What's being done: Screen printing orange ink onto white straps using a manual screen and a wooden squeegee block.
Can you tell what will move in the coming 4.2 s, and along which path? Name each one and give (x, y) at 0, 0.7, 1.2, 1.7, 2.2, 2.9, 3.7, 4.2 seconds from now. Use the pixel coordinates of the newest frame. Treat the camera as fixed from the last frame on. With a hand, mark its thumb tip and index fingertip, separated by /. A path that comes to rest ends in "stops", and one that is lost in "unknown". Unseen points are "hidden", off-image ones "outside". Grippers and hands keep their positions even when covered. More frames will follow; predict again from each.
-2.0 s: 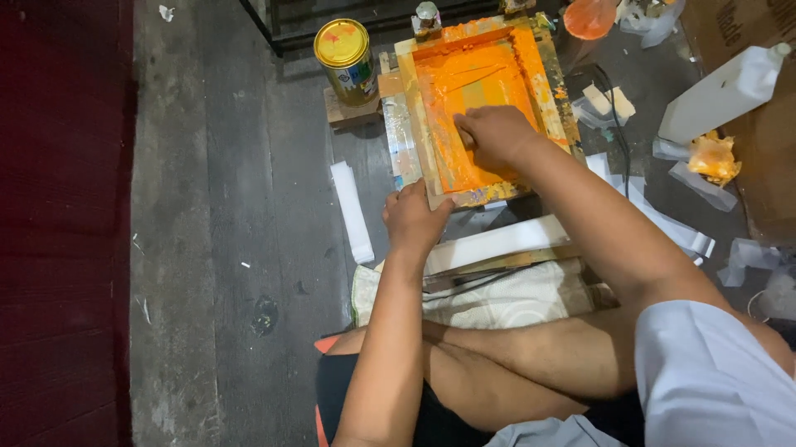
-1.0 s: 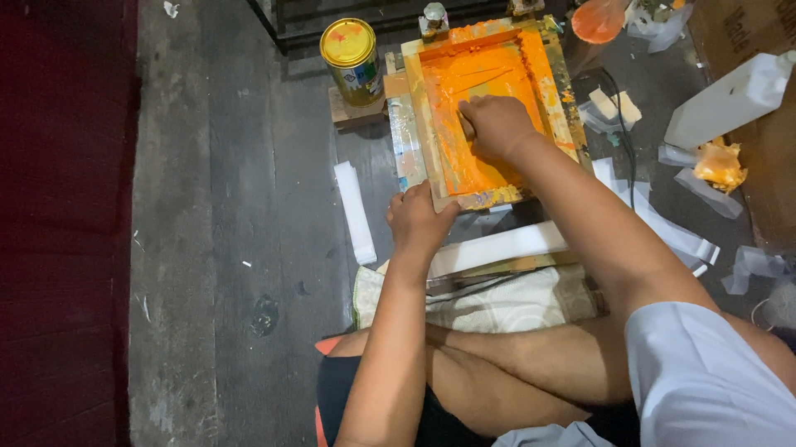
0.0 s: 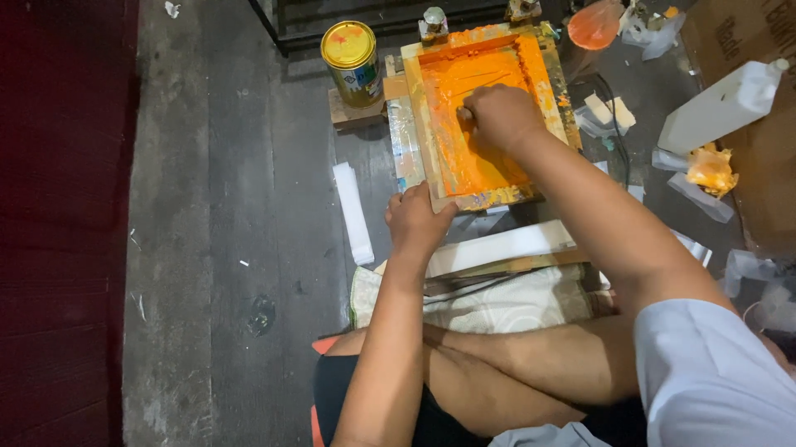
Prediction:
wooden squeegee block: (468, 114) (489, 183) (469, 112) (489, 186) (463, 117) (488, 173) (492, 186) (568, 169)
right hand: (478, 124)/(475, 120) (497, 189)/(499, 187) (473, 119)/(476, 118) (497, 192)/(500, 192) (471, 121)/(468, 118) (495, 181)/(492, 177) (501, 194)/(495, 189) (577, 190)/(563, 153)

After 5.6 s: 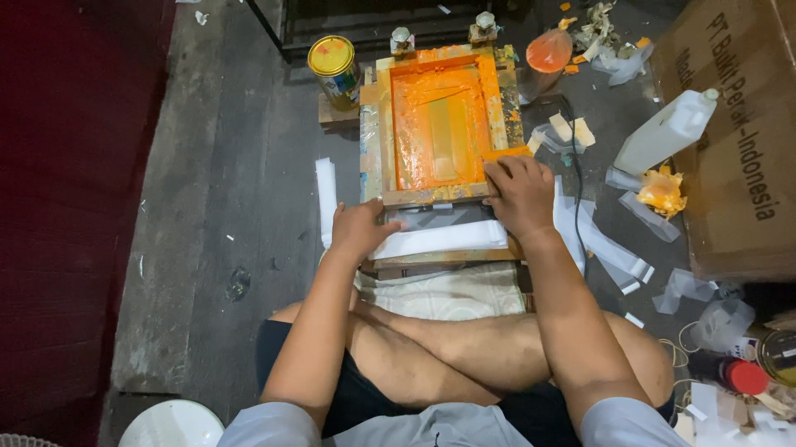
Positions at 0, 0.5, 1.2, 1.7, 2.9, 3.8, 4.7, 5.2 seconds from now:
wooden squeegee block: (507, 163) (515, 144) (519, 130) (513, 130) (497, 160) (491, 170) stops
orange-inked wooden screen frame: (440, 125) (440, 114) (440, 107) (435, 108) (436, 128) stops
single translucent white strap: (443, 206) (443, 206) (443, 206) (429, 196) (423, 194) (455, 208) (440, 203) (418, 193)
left hand: (401, 223)/(381, 205) (394, 223)/(379, 205) (439, 223)/(441, 204) (422, 222)/(430, 214) (373, 200)/(376, 192) (406, 209)/(403, 197) (391, 211)/(399, 195) (369, 206)/(376, 187)
right hand: (489, 198)/(486, 169) (487, 179)/(493, 154) (489, 168)/(507, 136) (487, 169)/(509, 133) (488, 202)/(487, 162) (414, 232)/(420, 195) (437, 195)/(437, 190) (452, 182)/(449, 175)

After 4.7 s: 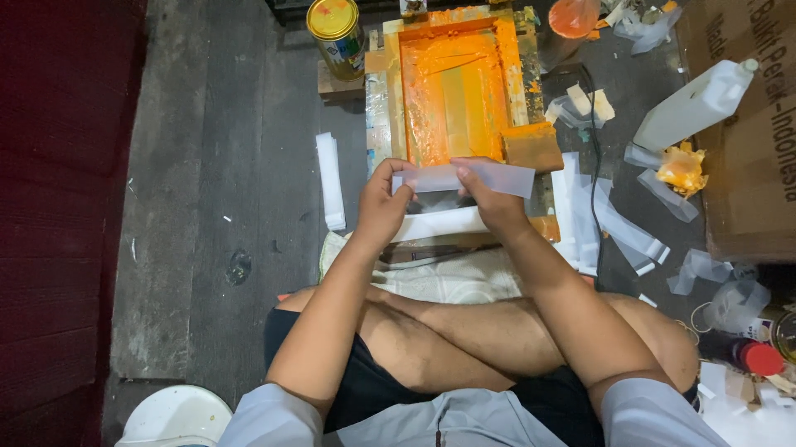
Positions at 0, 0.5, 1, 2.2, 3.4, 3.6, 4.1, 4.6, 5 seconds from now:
single translucent white strap: (463, 179) (440, 169) (432, 164) (391, 184) (432, 187) (447, 180) (480, 172) stops
left hand: (409, 187)/(418, 170) (386, 182)/(394, 162) (377, 181)/(385, 160) (440, 181)/(441, 149) (430, 172)/(448, 152) (427, 170)/(446, 151) (422, 166)/(441, 151) (424, 166)/(440, 160) (427, 171)/(442, 171)
right hand: (458, 170)/(456, 164) (476, 156)/(472, 148) (491, 152)/(483, 141) (464, 176)/(466, 168) (502, 169)/(501, 163) (518, 164)/(517, 158) (548, 160)/(550, 153) stops

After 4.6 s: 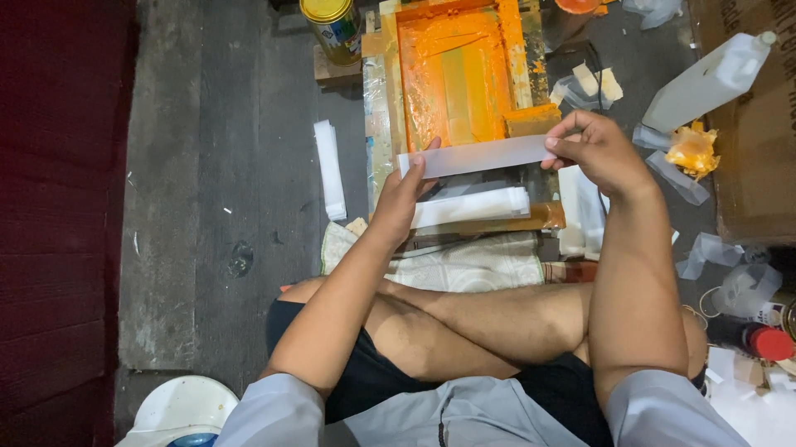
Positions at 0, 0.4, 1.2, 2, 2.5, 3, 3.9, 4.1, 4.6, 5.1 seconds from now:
single translucent white strap: (478, 156) (479, 156) (485, 154) (386, 159) (297, 148) (314, 150) (319, 163) stops
stack of white straps: (461, 207) (461, 207) (461, 207) (461, 207) (461, 207) (461, 207) (461, 207) (461, 207) (461, 207) (466, 191)
left hand: (421, 150)/(438, 143) (424, 155)/(440, 155) (423, 172)/(425, 170) (317, 210)/(333, 205) (279, 219)/(288, 217) (313, 202)/(322, 209) (324, 197)/(332, 197) (323, 190)/(320, 190) (343, 198)/(340, 199) (416, 225)/(413, 202)
right hand: (549, 143)/(549, 136) (551, 143)/(553, 137) (559, 132)/(562, 128) (443, 133)/(437, 130) (292, 88)/(299, 91) (312, 105)/(302, 107) (322, 155)/(296, 135) (316, 179)/(295, 159) (453, 212)/(437, 184) (514, 210)/(508, 180)

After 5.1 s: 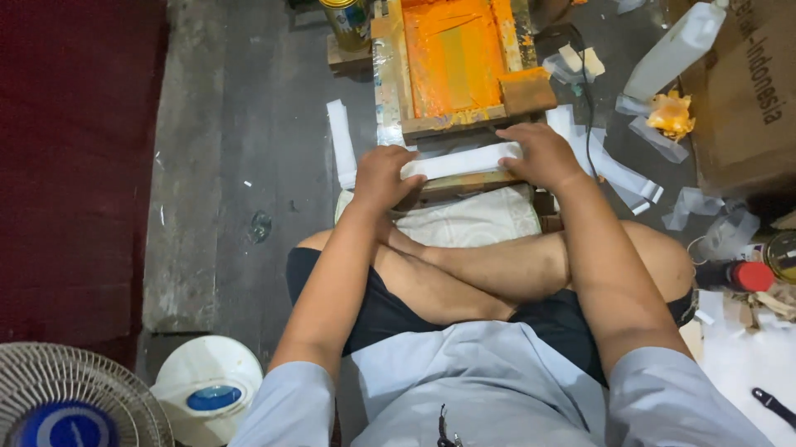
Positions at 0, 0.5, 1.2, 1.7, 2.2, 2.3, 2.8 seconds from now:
stack of white straps: (461, 163) (449, 161) (450, 163) (450, 169) stops
left hand: (420, 178)/(416, 158) (410, 188)/(406, 160) (404, 189)/(406, 162) (411, 182)/(416, 157) (416, 178)/(418, 154) stops
right hand: (507, 162)/(501, 136) (493, 170)/(489, 141) (501, 169)/(496, 140) (495, 167)/(489, 142) stops

